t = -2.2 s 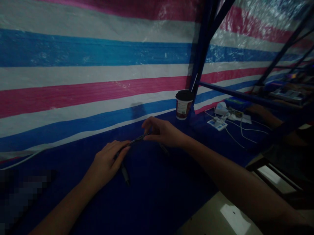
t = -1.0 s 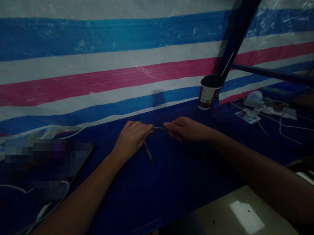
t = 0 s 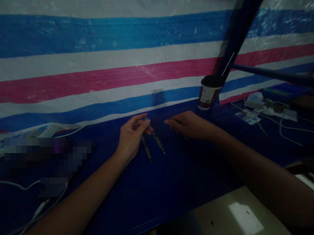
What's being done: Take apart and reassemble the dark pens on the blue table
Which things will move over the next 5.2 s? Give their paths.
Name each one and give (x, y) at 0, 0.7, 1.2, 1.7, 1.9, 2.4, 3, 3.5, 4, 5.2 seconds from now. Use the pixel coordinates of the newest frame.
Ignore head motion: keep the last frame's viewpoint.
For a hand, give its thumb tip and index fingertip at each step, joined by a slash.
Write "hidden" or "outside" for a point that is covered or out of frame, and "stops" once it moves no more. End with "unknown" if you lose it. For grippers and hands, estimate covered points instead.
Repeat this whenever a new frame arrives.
dark retractable pen: (156, 137) (153, 138) (157, 141) (156, 140) (157, 142) (156, 148) (153, 150) stops
dark retractable pen: (186, 136) (186, 136) (179, 127) (171, 126) (170, 127) (172, 129) (162, 131) (159, 130) (158, 128) (162, 119)
left hand: (151, 120)/(148, 115) (149, 120)/(144, 117) (153, 122)/(148, 119) (153, 122)/(148, 119) (153, 123)/(148, 121) (153, 129)/(153, 127) (157, 131)/(156, 130) (155, 129)/(149, 140) (154, 128)/(149, 139) (155, 129)/(156, 130)
right hand: (164, 122)/(172, 131) (176, 125)/(187, 127) (182, 134)/(187, 135) (176, 130)/(179, 132) (177, 132)/(177, 131) (174, 136)/(180, 141) (161, 132)/(176, 139) (163, 134)/(169, 134) (163, 129)/(165, 129) (170, 109)/(171, 106)

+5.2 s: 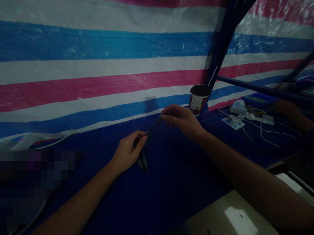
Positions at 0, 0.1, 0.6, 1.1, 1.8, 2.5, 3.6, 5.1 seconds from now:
dark retractable pen: (144, 161) (144, 161) (144, 161) (144, 161) (144, 161) (144, 161) (144, 161) (145, 152)
dark retractable pen: (153, 127) (154, 126) (152, 130) (153, 134) (151, 134) (157, 147) (166, 135) (166, 139)
left hand: (146, 137)/(147, 138) (147, 137)/(148, 138) (147, 137)/(149, 138) (147, 138)/(150, 136) (146, 138)/(148, 134) (149, 139)/(153, 132) (148, 141)/(146, 138) (143, 133)/(141, 126)
right hand: (161, 118)/(162, 114) (162, 114)/(163, 112) (158, 125)/(160, 120) (156, 127)/(163, 134) (157, 133)/(163, 140) (153, 150)/(146, 137) (158, 132)/(156, 115) (159, 137)/(156, 123)

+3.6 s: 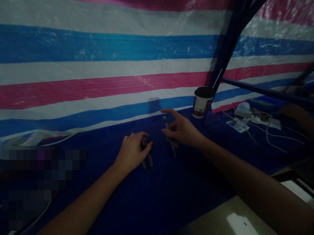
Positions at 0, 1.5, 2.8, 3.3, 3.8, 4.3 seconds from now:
dark retractable pen: (150, 159) (148, 152) (154, 138) (153, 132) (156, 129) (155, 127)
left hand: (152, 142)/(150, 138) (147, 133)/(145, 126) (145, 137)/(146, 144) (145, 134)/(147, 141) (144, 134)/(147, 141) (146, 136)/(148, 140)
right hand: (162, 133)/(160, 116) (163, 138)/(160, 124) (160, 142)/(165, 142) (161, 132)/(163, 132) (163, 131)/(162, 123) (165, 122)/(168, 120)

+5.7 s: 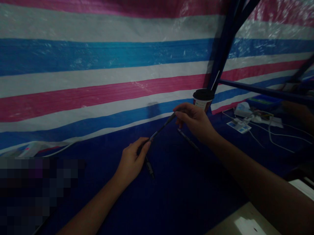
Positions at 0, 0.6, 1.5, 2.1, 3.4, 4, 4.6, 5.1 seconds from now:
dark retractable pen: (160, 129) (159, 130) (159, 132) (155, 137) (145, 142) (166, 155) (169, 150) (170, 147)
left hand: (150, 142)/(152, 141) (150, 142)/(151, 142) (151, 144)/(152, 147) (150, 143)/(152, 147) (140, 134)/(138, 135) (162, 135)/(158, 151) (148, 139)/(144, 145) (147, 147)/(145, 142)
right hand: (174, 113)/(173, 111) (174, 115)/(174, 112) (173, 115)/(174, 112) (167, 129)/(170, 130) (159, 138)/(175, 155) (157, 151)/(152, 131) (159, 138)/(159, 129) (160, 136)/(161, 127)

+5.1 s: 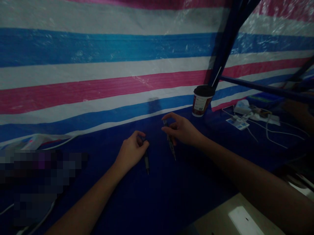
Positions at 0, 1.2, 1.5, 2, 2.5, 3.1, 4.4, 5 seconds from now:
dark retractable pen: (146, 159) (150, 151) (150, 152) (150, 152) (150, 152) (158, 156) (157, 136) (154, 135)
left hand: (147, 141)/(146, 137) (147, 134)/(146, 129) (147, 134)/(146, 129) (147, 134)/(146, 129) (147, 135)/(146, 129) (155, 138)/(155, 132) (149, 139)/(150, 143) (148, 137)/(152, 145)
right hand: (161, 130)/(161, 121) (160, 135)/(161, 127) (161, 131)/(162, 125) (162, 130)/(163, 124) (163, 133)/(163, 125) (184, 135)/(182, 130) (163, 138)/(170, 141) (163, 134)/(160, 124)

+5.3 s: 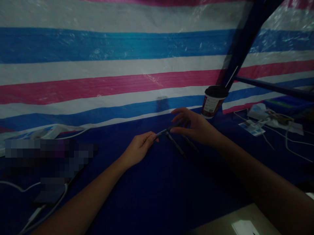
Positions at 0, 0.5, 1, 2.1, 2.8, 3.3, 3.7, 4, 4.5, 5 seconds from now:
dark retractable pen: (162, 132) (165, 131) (172, 127) (165, 133) (165, 136) (164, 135) (162, 136) (158, 139) (154, 149) (153, 151)
left hand: (156, 135)/(158, 142) (158, 138)/(160, 142) (163, 142)/(164, 147) (160, 139)/(163, 138) (160, 141)/(163, 137) (158, 140)/(160, 137) (157, 135)/(155, 131) (153, 125)/(143, 122) (152, 128)/(148, 127) (152, 129)/(148, 130)
right hand: (172, 129)/(170, 116) (174, 126)/(175, 117) (183, 111)/(183, 102) (174, 127)/(180, 131) (172, 130)/(185, 141) (173, 136)/(179, 141) (172, 143)/(182, 152) (171, 129)/(181, 139) (174, 131)/(186, 137) (174, 154)/(186, 150)

